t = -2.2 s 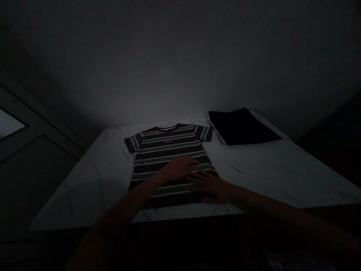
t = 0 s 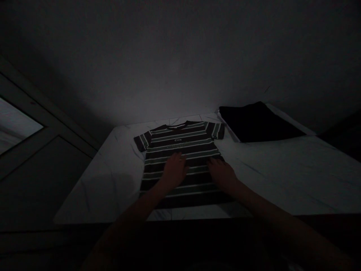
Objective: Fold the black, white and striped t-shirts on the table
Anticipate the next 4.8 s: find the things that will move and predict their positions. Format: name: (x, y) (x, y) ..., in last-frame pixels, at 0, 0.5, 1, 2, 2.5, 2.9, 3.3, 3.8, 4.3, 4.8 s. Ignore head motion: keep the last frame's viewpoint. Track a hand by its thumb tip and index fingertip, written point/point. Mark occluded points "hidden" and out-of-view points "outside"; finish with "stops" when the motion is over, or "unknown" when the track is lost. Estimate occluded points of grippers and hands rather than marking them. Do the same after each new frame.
dark striped t-shirt: (182, 160) (182, 160) (182, 160) (182, 160) (182, 160) (182, 160) (180, 161) (182, 161) (189, 162) (189, 160)
left hand: (188, 168)/(186, 157) (240, 231)/(245, 217) (167, 147)/(165, 142) (174, 181)/(170, 169) (239, 207)/(249, 203) unknown
right hand: (214, 168)/(208, 168) (169, 153)/(168, 145) (160, 186)/(161, 188) (220, 193)/(209, 182) (197, 154)/(191, 150) (150, 139)/(147, 140) (146, 138)/(143, 135) (151, 130)/(149, 131) (166, 124)/(168, 125) (177, 129)/(176, 127)

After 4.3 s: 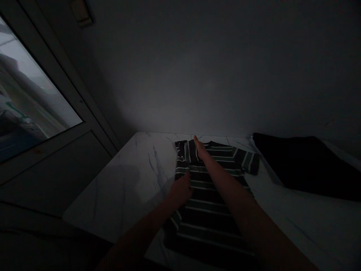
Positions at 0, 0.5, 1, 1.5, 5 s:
dark striped t-shirt: (210, 192) (209, 188) (208, 184) (209, 189) (203, 189)
left hand: (191, 186)/(191, 177) (178, 142)/(182, 138) (184, 141)/(184, 140) (188, 149)/(191, 146) (197, 155)/(192, 144)
right hand: (188, 139)/(190, 140) (199, 147)/(199, 145) (202, 150)/(202, 149) (193, 152)/(192, 147) unknown

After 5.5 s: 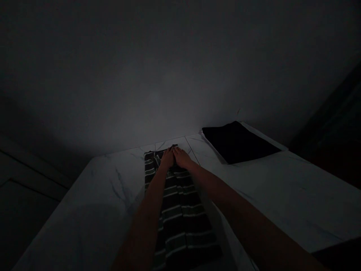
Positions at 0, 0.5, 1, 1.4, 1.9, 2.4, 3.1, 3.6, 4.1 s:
left hand: (173, 155)/(176, 149) (175, 156)/(177, 149) (197, 230)/(195, 205) (193, 251)/(199, 244) (181, 184)/(186, 179) (181, 167)/(184, 160) (179, 186)/(176, 183) (173, 181)/(173, 183) (172, 180)/(172, 182)
right hand: (176, 157)/(173, 151) (176, 158)/(175, 151) (204, 236)/(193, 215) (214, 257)/(206, 245) (197, 236)/(190, 231) (207, 257)/(195, 259) (197, 212)/(191, 212) (180, 172)/(176, 165) (179, 177)/(172, 173)

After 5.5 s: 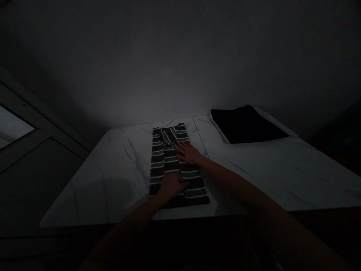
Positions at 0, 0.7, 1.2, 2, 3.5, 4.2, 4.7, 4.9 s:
left hand: (188, 182)/(183, 187) (181, 155)/(187, 149) (187, 171)/(187, 153) (150, 201)/(164, 194) (157, 147)/(155, 143) (173, 155)/(170, 145) (155, 146)/(153, 143) (153, 146)/(150, 146)
right hand: (176, 156)/(174, 146) (177, 167)/(181, 151) (194, 227)/(177, 204) (205, 193)/(190, 191) (188, 138)/(189, 137) (176, 150)/(177, 141) (190, 138)/(191, 136) (190, 138)/(190, 140)

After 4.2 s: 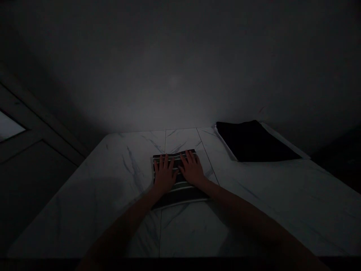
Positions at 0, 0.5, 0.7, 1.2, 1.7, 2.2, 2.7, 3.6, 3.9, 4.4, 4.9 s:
left hand: (176, 170)/(173, 158) (156, 157)/(155, 154) (154, 158)/(151, 157) (157, 162)/(155, 165) (158, 162)/(154, 165) (157, 158)/(151, 157) (173, 165)/(171, 154) (152, 209)/(151, 204) (158, 201)/(155, 202) (159, 199)/(153, 197) (169, 202)/(169, 186)
right hand: (180, 164)/(181, 154) (195, 151)/(195, 149) (195, 151)/(194, 153) (193, 156)/(197, 160) (194, 158)/(200, 161) (194, 151)/(196, 156) (177, 160)/(178, 151) (223, 201)/(219, 195) (216, 200)/(215, 197) (208, 194)/(210, 199) (197, 198)/(196, 181)

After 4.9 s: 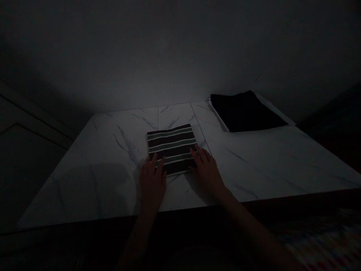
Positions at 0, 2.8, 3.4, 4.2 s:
dark striped t-shirt: (173, 150) (239, 113) stops
left hand: (164, 171)/(164, 158) (229, 118)/(221, 107) (241, 110)/(236, 104) (231, 98)/(223, 91)
right hand: (190, 166)/(189, 152) (259, 109)/(257, 104) (237, 105)/(238, 100) (239, 98)/(244, 92)

